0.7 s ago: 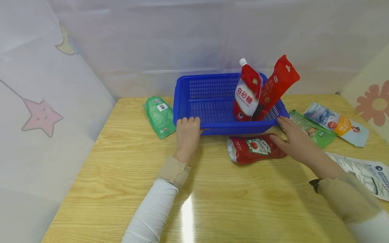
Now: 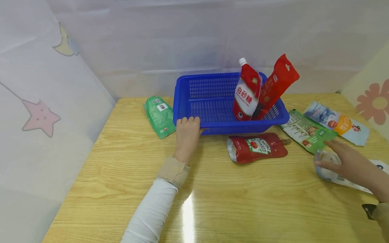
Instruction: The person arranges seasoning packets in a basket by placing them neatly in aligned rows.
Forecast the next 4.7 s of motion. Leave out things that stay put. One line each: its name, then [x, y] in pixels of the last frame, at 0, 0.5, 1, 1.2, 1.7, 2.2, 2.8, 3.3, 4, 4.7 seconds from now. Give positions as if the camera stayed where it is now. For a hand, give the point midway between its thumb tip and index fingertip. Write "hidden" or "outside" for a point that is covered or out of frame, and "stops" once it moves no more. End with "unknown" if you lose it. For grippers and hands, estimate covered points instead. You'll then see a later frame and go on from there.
white salt pouch with blue lettering: [356, 175] [355, 174] [356, 172] [356, 173] [355, 171] [355, 172] [355, 171] [352, 167] [352, 164] [351, 160]
right hand: [326, 150] [330, 157] [332, 160] [332, 161] [337, 163] [338, 161] [336, 162] [334, 162] [333, 160] [337, 161]

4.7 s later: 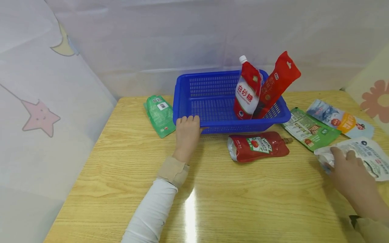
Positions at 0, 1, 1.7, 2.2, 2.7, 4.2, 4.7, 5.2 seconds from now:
white salt pouch with blue lettering: [354, 159] [347, 141] [271, 138] [257, 141] [252, 139] [252, 102] [269, 114] [277, 108]
left hand: [205, 126] [211, 121] [244, 132] [248, 134] [246, 133] [243, 127] [251, 135] [250, 130]
right hand: [339, 161] [326, 158] [263, 157] [250, 161] [248, 161] [248, 125] [258, 119] [267, 115]

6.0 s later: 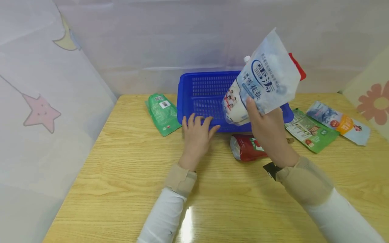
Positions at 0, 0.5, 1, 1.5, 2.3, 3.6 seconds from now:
white salt pouch with blue lettering: [261, 82] [227, 81] [228, 88] [230, 92] [236, 93] [238, 92]
right hand: [255, 89] [232, 91] [235, 91] [236, 98] [241, 102] [245, 108]

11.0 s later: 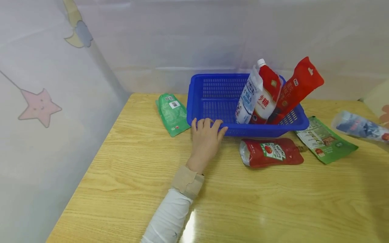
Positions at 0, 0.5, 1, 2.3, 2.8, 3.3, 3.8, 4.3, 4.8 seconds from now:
light blue salt pouch with orange band: hidden [349, 135] [302, 144] [277, 153] [276, 134] [277, 125] [282, 128] [285, 125] [280, 128]
left hand: [228, 125] [233, 121] [257, 130] [262, 148] [255, 135] [256, 129] [261, 133] stops

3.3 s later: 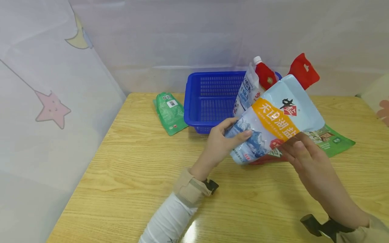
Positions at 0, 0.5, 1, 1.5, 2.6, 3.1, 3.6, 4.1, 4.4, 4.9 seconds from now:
light blue salt pouch with orange band: [274, 122] [278, 125] [281, 123] [276, 125] [270, 129] [267, 127] [268, 129] [282, 117] [283, 104] [252, 88]
left hand: [253, 127] [257, 131] [257, 130] [258, 130] [256, 131] [253, 128] [253, 130] [231, 119] [231, 123] [223, 125]
right hand: [296, 133] [284, 130] [287, 126] [281, 128] unknown

